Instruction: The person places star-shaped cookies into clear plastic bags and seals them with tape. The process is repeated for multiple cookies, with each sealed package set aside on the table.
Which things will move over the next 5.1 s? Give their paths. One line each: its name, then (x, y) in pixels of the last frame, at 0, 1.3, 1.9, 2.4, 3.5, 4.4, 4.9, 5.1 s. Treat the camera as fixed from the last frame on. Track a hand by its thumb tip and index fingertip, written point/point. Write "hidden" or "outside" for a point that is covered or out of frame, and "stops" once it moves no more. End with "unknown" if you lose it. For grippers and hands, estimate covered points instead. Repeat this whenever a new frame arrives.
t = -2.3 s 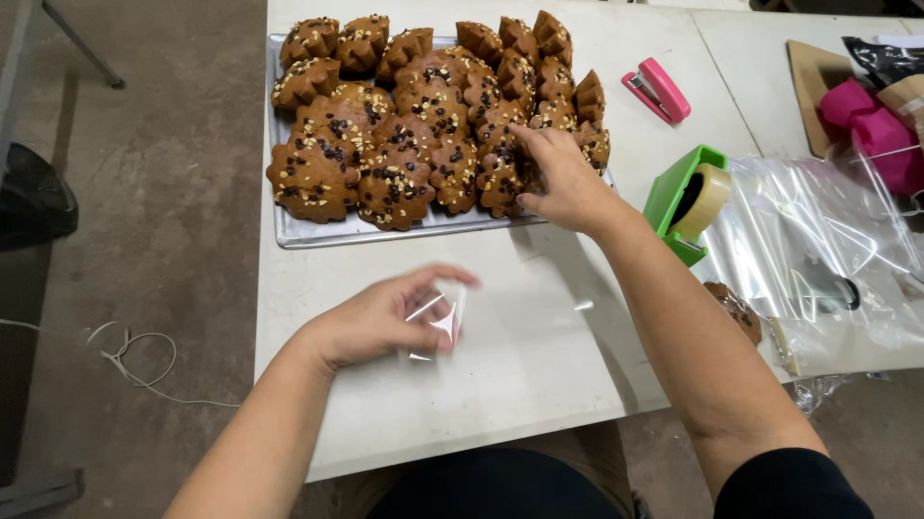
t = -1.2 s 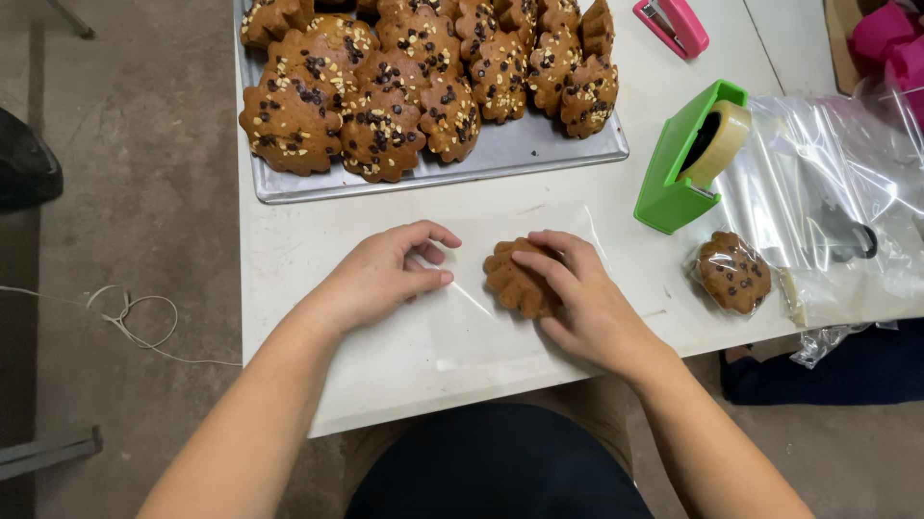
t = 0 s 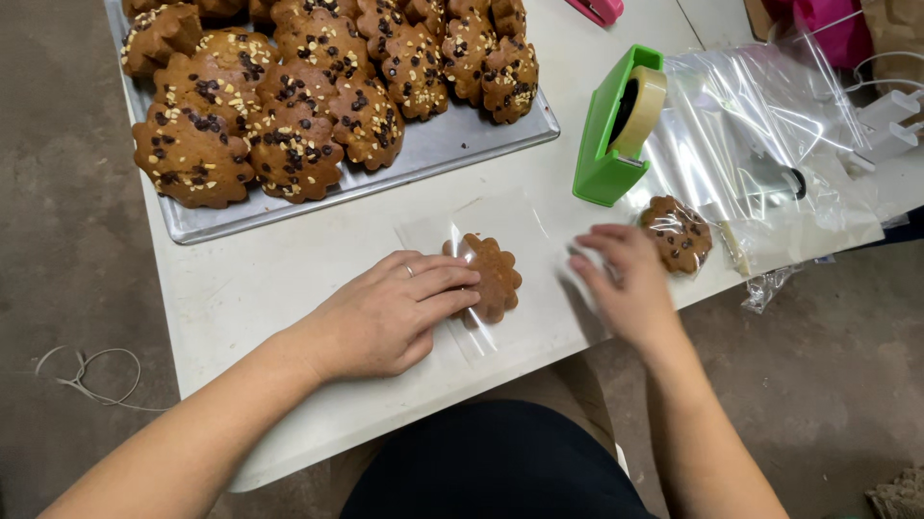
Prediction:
clear plastic wrapper: (476, 274) (478, 275) (481, 276) (487, 265) (495, 272) stops
left hand: (425, 329)/(478, 294) (449, 353)/(497, 293) (462, 362)/(497, 283) (476, 357)/(504, 276) (457, 286)/(494, 261) (463, 277)/(495, 262) stops
right hand: (573, 260)/(574, 240) (506, 241)/(503, 242) (514, 241)/(508, 240) (511, 241)/(504, 238) (544, 302)/(520, 271) (641, 169)/(638, 176) (624, 191)/(627, 198) (608, 221)/(617, 220)

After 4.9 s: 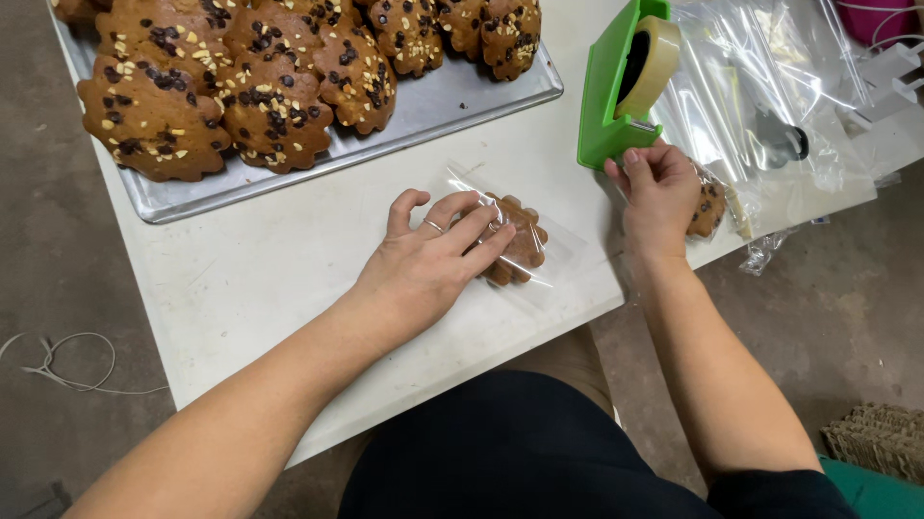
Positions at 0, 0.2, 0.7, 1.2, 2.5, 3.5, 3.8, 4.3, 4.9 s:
star-shaped chocolate chip cookie: (507, 241) (505, 242) (504, 245) (506, 244) (479, 252) (480, 237) (479, 230) (485, 227) (493, 220)
clear plastic wrapper: (510, 241) (505, 242) (501, 241) (503, 242) (479, 245) (486, 221) (482, 219) (484, 213) (490, 206)
left hand: (472, 246)/(503, 231) (475, 247)/(505, 234) (475, 249)/(505, 241) (476, 251)/(508, 246) (453, 298)/(459, 248) (463, 303)/(449, 307) (469, 288)/(453, 284) (479, 272)/(461, 265) (481, 249)/(465, 254)
right hand: (632, 152)/(635, 160) (614, 184)/(624, 183) (498, 220)/(491, 161) (500, 231)/(493, 183) (516, 287)/(527, 268) (493, 306)/(481, 296) (490, 326)/(484, 283) (496, 270)/(494, 269) (639, 130)/(642, 125)

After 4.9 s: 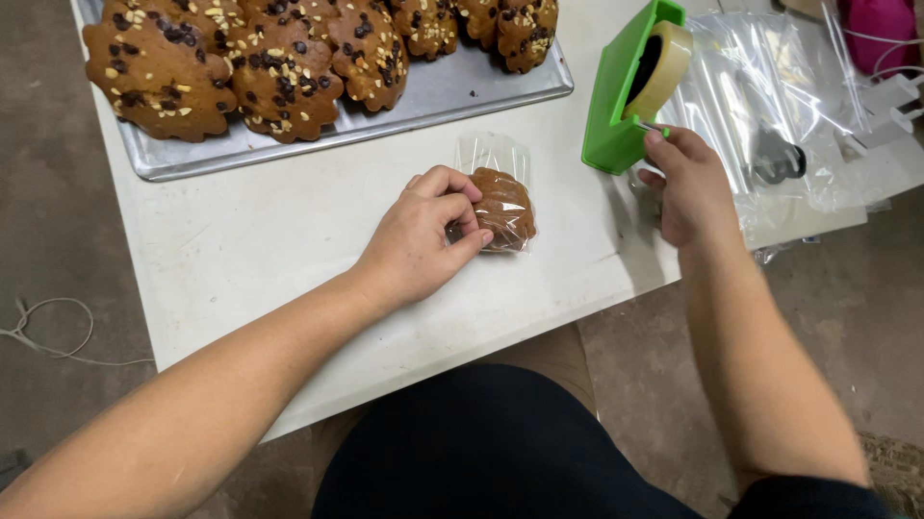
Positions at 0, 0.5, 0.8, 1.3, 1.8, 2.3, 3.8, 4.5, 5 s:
star-shaped chocolate chip cookie: (497, 209) (497, 210) (499, 210) (491, 220) (482, 229) (490, 240) (471, 230) (467, 228) (467, 220)
clear plastic wrapper: (495, 195) (495, 195) (497, 196) (492, 207) (484, 219) (488, 232) (471, 243) (468, 235) (470, 231)
left hand: (482, 237)/(465, 241) (484, 238)/(467, 241) (488, 236)/(469, 237) (483, 235)/(461, 246) (473, 241)/(459, 242) (474, 250)/(455, 254) (453, 279)/(467, 234) (461, 307)/(450, 308) (459, 277)/(457, 266)
right hand: (647, 135)/(649, 130) (689, 113)/(667, 118) (632, 156)/(628, 163) (622, 194)/(644, 216) (491, 261)/(504, 242) (498, 239)/(510, 223) (493, 271)/(514, 236) (496, 294)/(481, 286) (478, 296)/(481, 262)

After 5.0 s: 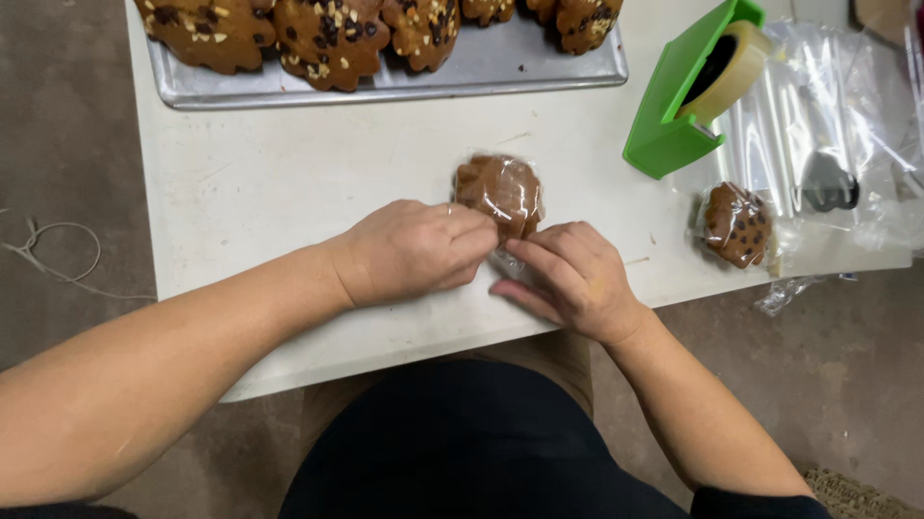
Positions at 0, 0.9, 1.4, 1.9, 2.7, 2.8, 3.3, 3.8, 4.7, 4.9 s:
star-shaped chocolate chip cookie: (498, 198) (507, 186) (534, 190) (532, 187) (528, 200) (531, 203) (532, 199) (537, 206) (736, 132) (736, 132)
clear plastic wrapper: (500, 209) (507, 191) (534, 193) (532, 188) (528, 201) (531, 206) (533, 207) (537, 206) (736, 132) (736, 132)
left hand: (481, 256)/(479, 245) (482, 221)/(465, 229) (516, 215)/(497, 221) (513, 210)/(495, 219) (508, 212)/(482, 223) (511, 217)/(487, 225) (502, 203)/(482, 212) (515, 193)/(495, 201) (688, 346)/(717, 303) (716, 325)/(722, 260)
right hand: (498, 279)/(508, 243) (506, 223)/(534, 211) (714, 133)/(688, 129) (715, 143)/(711, 148) (668, 173)/(684, 181) (578, 210)/(614, 200) (521, 212)/(558, 192) (520, 278)/(538, 185) (814, 123)/(844, 119) (838, 122)/(911, 94)

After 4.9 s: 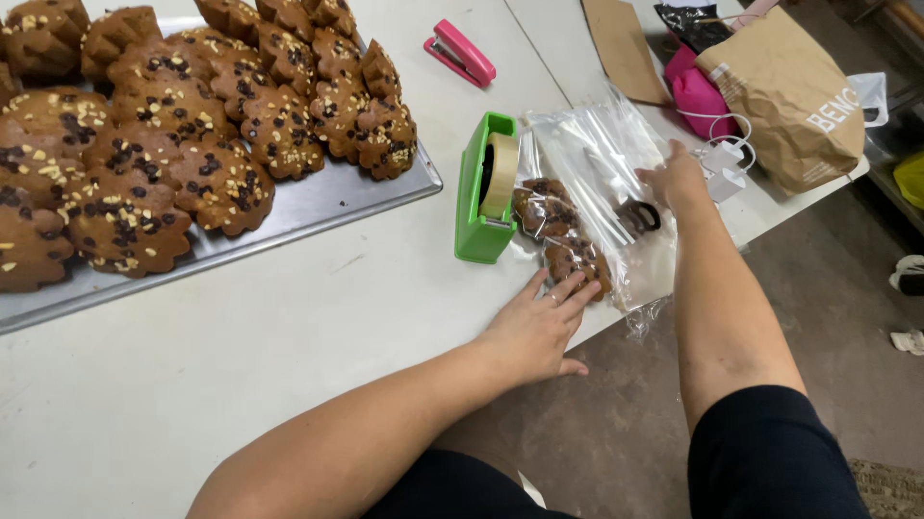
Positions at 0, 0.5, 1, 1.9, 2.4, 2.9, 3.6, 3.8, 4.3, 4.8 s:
star-shaped chocolate chip cookie: (385, 140) (385, 140) (385, 140) (373, 170) (327, 332) (327, 328) (326, 337) (318, 339) (315, 343) (326, 337)
clear plastic wrapper: (606, 187) (799, 20) (275, 316) (323, 333) (309, 339) (332, 331) (341, 330) (333, 330) (337, 328) (327, 333)
left hand: (588, 375)/(577, 312) (512, 370)/(511, 269) (225, 357)/(204, 299) (261, 347)/(256, 241) (284, 445)/(284, 413) (266, 397)/(288, 380) (343, 401)/(338, 339) (344, 418)/(329, 339) (347, 427)/(324, 344) (357, 426)/(334, 338)
right hand: (636, 171)/(676, 139) (795, 39)/(801, 24) (341, 310)/(339, 296) (358, 180)/(402, 156) (349, 377)/(332, 301) (359, 357)/(347, 303) (365, 343)/(349, 305) (358, 348)/(340, 312) (396, 289)/(406, 283) (356, 312)/(353, 308)

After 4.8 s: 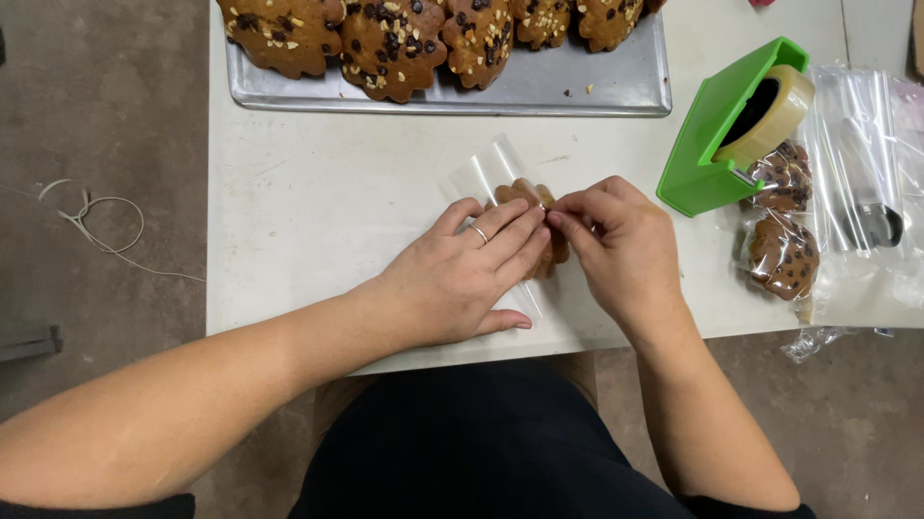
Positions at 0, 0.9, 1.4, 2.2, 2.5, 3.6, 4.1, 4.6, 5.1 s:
clear plastic wrapper: (513, 223) (533, 220) (535, 219) (533, 221) (531, 222) (534, 223) (534, 222) (526, 229) (525, 228)
left hand: (531, 323)/(544, 232) (529, 235)/(566, 225) (499, 238)/(544, 230) (506, 233)/(544, 231) (498, 231)/(542, 233) (514, 228)/(540, 238) (507, 223)/(534, 251) (466, 239)/(502, 175) (495, 280)/(517, 232)
right hand: (556, 214)/(555, 210) (556, 280)/(576, 208) (711, 166)/(763, 175) (726, 210)/(723, 221) (701, 223)/(698, 223) (541, 212)/(554, 129) (534, 220)/(539, 151) (570, 258)/(574, 205) (555, 287)/(573, 259)

